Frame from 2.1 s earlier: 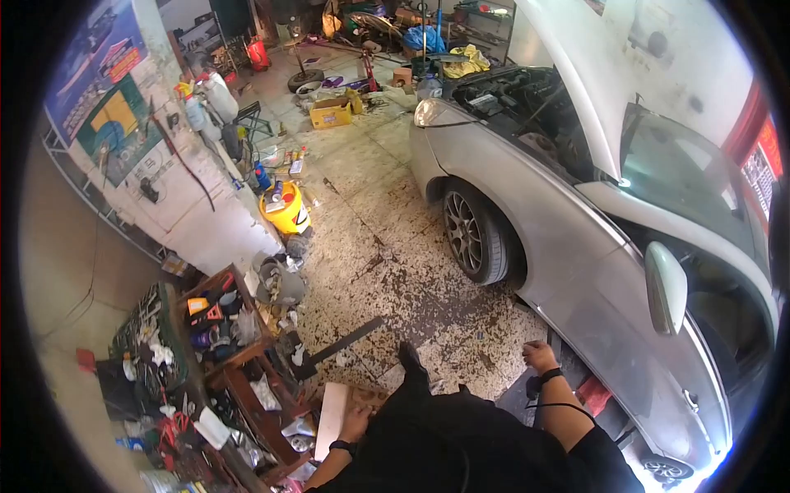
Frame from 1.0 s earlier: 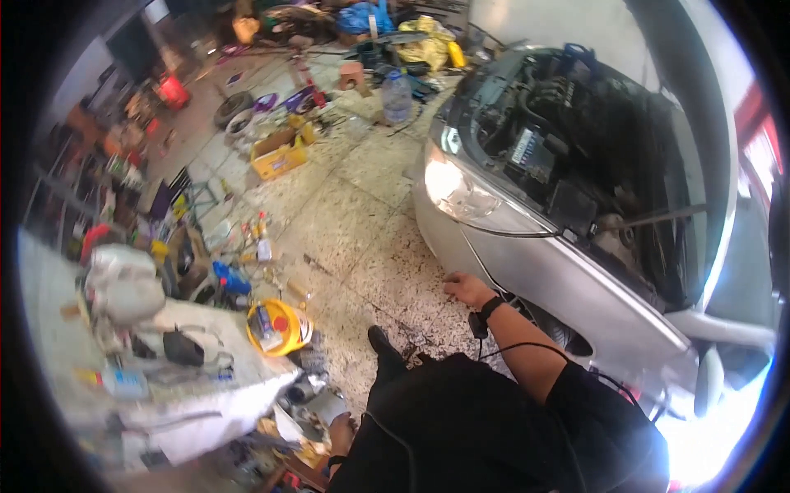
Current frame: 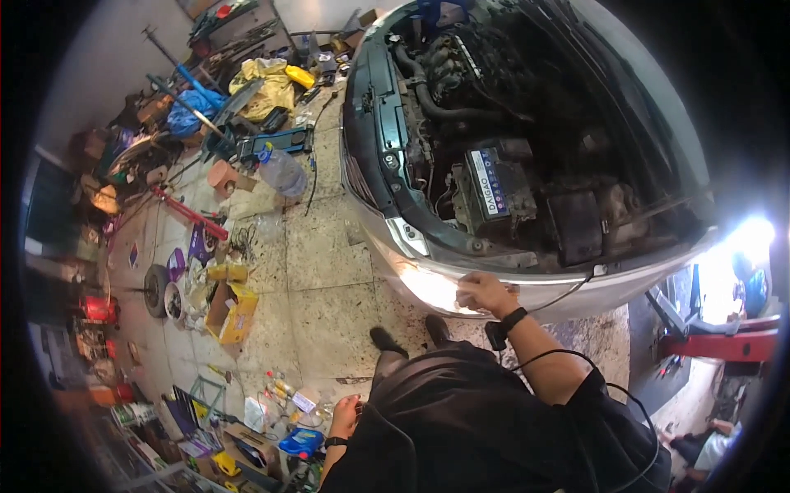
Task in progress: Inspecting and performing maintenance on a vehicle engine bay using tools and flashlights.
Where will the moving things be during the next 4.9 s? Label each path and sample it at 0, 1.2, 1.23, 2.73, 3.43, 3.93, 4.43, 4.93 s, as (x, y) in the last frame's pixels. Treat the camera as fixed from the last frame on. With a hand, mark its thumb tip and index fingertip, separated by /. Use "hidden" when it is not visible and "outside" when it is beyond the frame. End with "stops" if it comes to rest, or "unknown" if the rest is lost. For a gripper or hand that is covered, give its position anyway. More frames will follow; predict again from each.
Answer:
left hand: (357, 394)/(360, 396) (253, 317)/(255, 319) (252, 314)/(254, 316) (259, 260)/(261, 264) (262, 257)/(263, 260) (263, 270)/(265, 275) (297, 274)/(297, 277) (408, 364)/(405, 362)
right hand: (459, 287)/(460, 281) (440, 129)/(444, 142) (441, 131)/(445, 143) (489, 169)/(486, 183) (463, 125)/(462, 134) (440, 150)/(440, 152) (443, 387)/(445, 381) outside/(508, 491)

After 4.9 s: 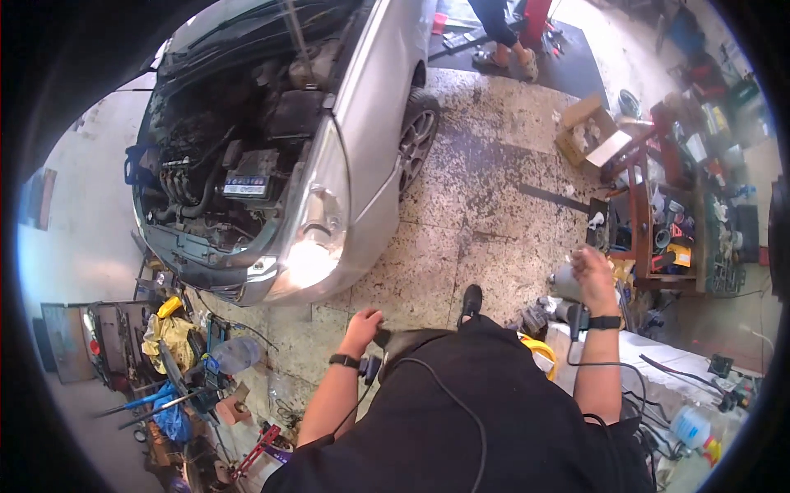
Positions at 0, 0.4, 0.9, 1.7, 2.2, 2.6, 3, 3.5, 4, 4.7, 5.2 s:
left hand: (377, 313)/(380, 315) (404, 296)/(402, 300) (403, 184)/(392, 176) (361, 119)/(343, 95) (356, 117)/(334, 90) unknown
right hand: (583, 252)/(578, 250) (621, 229)/(617, 230) (559, 162)/(553, 165) (401, 183)/(400, 177) (399, 185)/(401, 185) (393, 184)/(399, 181) (393, 189)/(405, 187) (392, 195)/(397, 199) (397, 174)/(396, 170) (397, 175)/(393, 169) (395, 188)/(395, 183)

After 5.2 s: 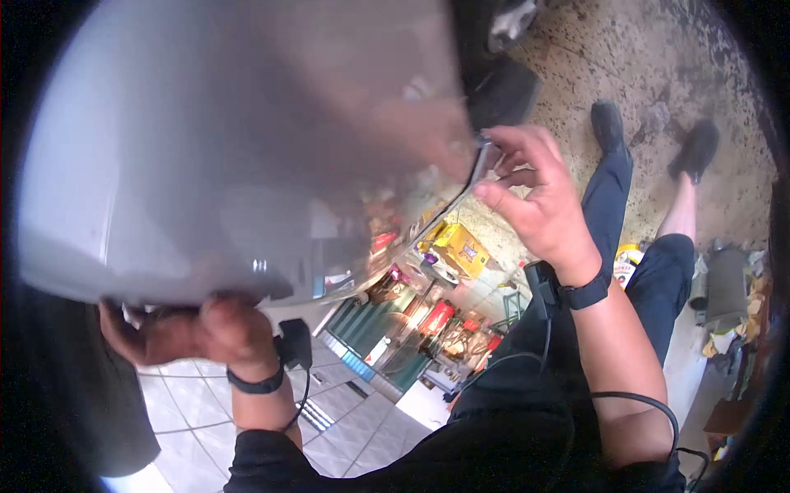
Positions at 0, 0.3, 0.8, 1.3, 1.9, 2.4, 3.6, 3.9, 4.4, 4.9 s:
red and black handheld work light: hidden hidden hidden hidden hidden hidden hidden hidden outside (222, 346)
left hand: (209, 271)/(112, 296) (247, 261)/(131, 256) (259, 238)/(136, 230) (255, 225)/(126, 231) (380, 198)/(292, 166) (665, 375)/(678, 352) (663, 420)/(666, 389) (601, 383)/(599, 356) (519, 348)/(519, 335) (538, 342)/(544, 329)
right hand: (483, 191)/(497, 140) (488, 180)/(503, 135) (683, 189)/(693, 152) unknown

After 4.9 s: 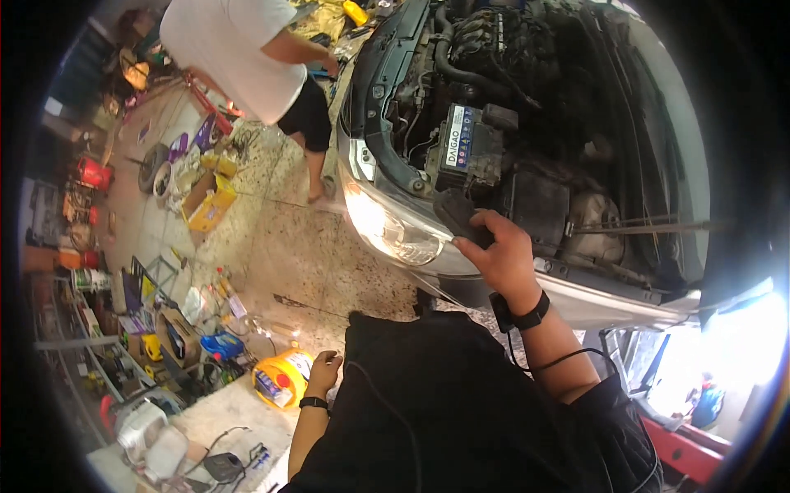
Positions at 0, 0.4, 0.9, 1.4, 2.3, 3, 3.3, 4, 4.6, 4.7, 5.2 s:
red and black handheld work light: (464, 219) (505, 198) (465, 176) (447, 175) (453, 138) (487, 168) (482, 219) (498, 259) (505, 342) (500, 375) (488, 480)
left hand: (339, 357)/(334, 353) (336, 354)/(334, 354) (329, 341)/(325, 338) (325, 349)/(321, 348) (323, 354)/(317, 351) (327, 349)/(324, 348) (335, 331)/(332, 328) (336, 339)/(333, 337) (318, 322)/(317, 320) (312, 316)/(310, 313) (350, 321)/(346, 319)
right hand: (465, 241)/(479, 223) (509, 178)/(498, 183) (478, 153)/(463, 158) (464, 154)/(447, 160) (468, 126)/(458, 132) (496, 164)/(482, 163) (491, 223)/(480, 209) (510, 267)/(500, 247) (510, 356)/(515, 334) (503, 389)/(512, 369) (486, 487)/(488, 476)

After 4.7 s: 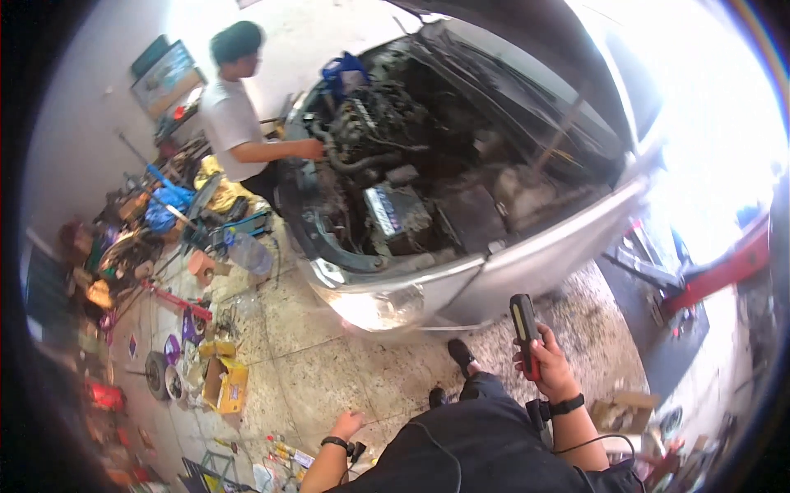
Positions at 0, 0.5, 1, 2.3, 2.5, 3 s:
red and black handheld work light: (526, 335) (608, 425) outside hidden hidden hidden
left hand: (364, 414)/(362, 415) (397, 396)/(392, 397) (445, 437)/(440, 429) (311, 441)/(314, 441) (331, 435)/(332, 436) (339, 378)/(341, 382)
right hand: (535, 341)/(533, 326) (612, 430)/(605, 422) outside (509, 338)/(515, 330) (493, 256)/(500, 249) (488, 240)/(490, 240)

